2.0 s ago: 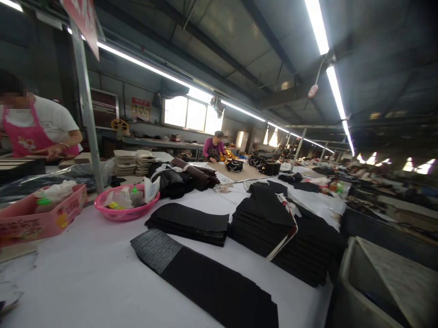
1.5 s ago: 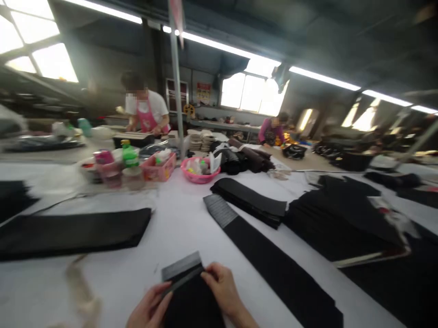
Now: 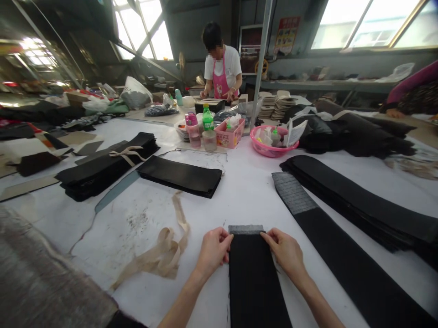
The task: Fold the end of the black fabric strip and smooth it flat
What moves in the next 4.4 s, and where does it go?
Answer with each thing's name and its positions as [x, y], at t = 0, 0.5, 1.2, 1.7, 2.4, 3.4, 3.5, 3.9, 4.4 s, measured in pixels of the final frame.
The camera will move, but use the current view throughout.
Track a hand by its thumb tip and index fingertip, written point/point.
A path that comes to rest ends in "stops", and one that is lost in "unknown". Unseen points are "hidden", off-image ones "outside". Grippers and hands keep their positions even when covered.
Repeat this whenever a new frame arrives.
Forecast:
black fabric strip with grey end: [254, 281] [253, 277] [253, 275] [253, 272] [253, 273] [254, 276] stops
right hand: [263, 232]/[269, 244] [262, 230]/[266, 240] [263, 230]/[267, 239] [263, 230]/[267, 239] [262, 229]/[267, 239] [264, 230]/[270, 234] [265, 229]/[270, 234] [267, 232]/[270, 235] [265, 235]/[267, 239]

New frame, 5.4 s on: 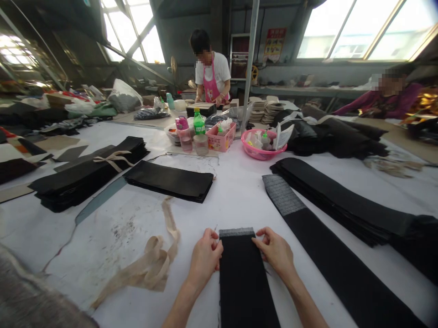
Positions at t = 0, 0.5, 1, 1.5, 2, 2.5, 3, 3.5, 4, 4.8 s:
left hand: [220, 242]/[220, 240] [228, 256]/[239, 247] [231, 257]/[239, 247] [225, 239]/[227, 239] [228, 237]/[230, 234] [231, 238]/[234, 234] [231, 241]/[235, 231] [228, 240]/[232, 232] [227, 240]/[232, 233] [218, 242]/[226, 233]
right hand: [256, 238]/[259, 238] [256, 236]/[258, 238] [254, 233]/[255, 232] [242, 232]/[240, 229] [242, 233]/[239, 228] [242, 236]/[236, 234] [243, 238]/[233, 232] [244, 238]/[234, 233] [244, 237]/[236, 233] [249, 237]/[242, 233]

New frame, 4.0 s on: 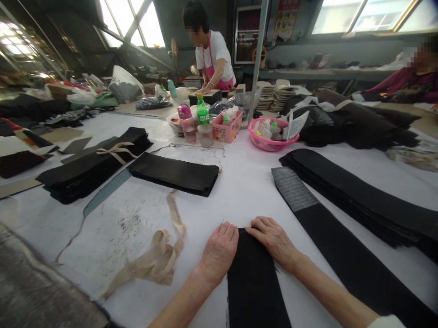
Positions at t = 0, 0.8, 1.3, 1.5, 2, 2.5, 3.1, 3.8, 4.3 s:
black fabric strip with grey end: [254, 280] [255, 278] [255, 281] [257, 281] [257, 279] [259, 284] [260, 287] [256, 294] [256, 296]
left hand: [234, 236]/[240, 230] [224, 239]/[233, 229] [219, 242]/[228, 229] [225, 240]/[234, 227] [229, 242]/[237, 231] [237, 241]/[247, 229] [239, 240]/[247, 228] [221, 246]/[230, 237] [222, 243]/[228, 240]
right hand: [253, 235]/[243, 230] [258, 234]/[250, 230] [263, 235]/[254, 230] [263, 235]/[254, 230] [265, 235]/[257, 230] [269, 234]/[260, 230] [269, 235]/[258, 228] [262, 235]/[251, 227] [250, 238]/[252, 232]

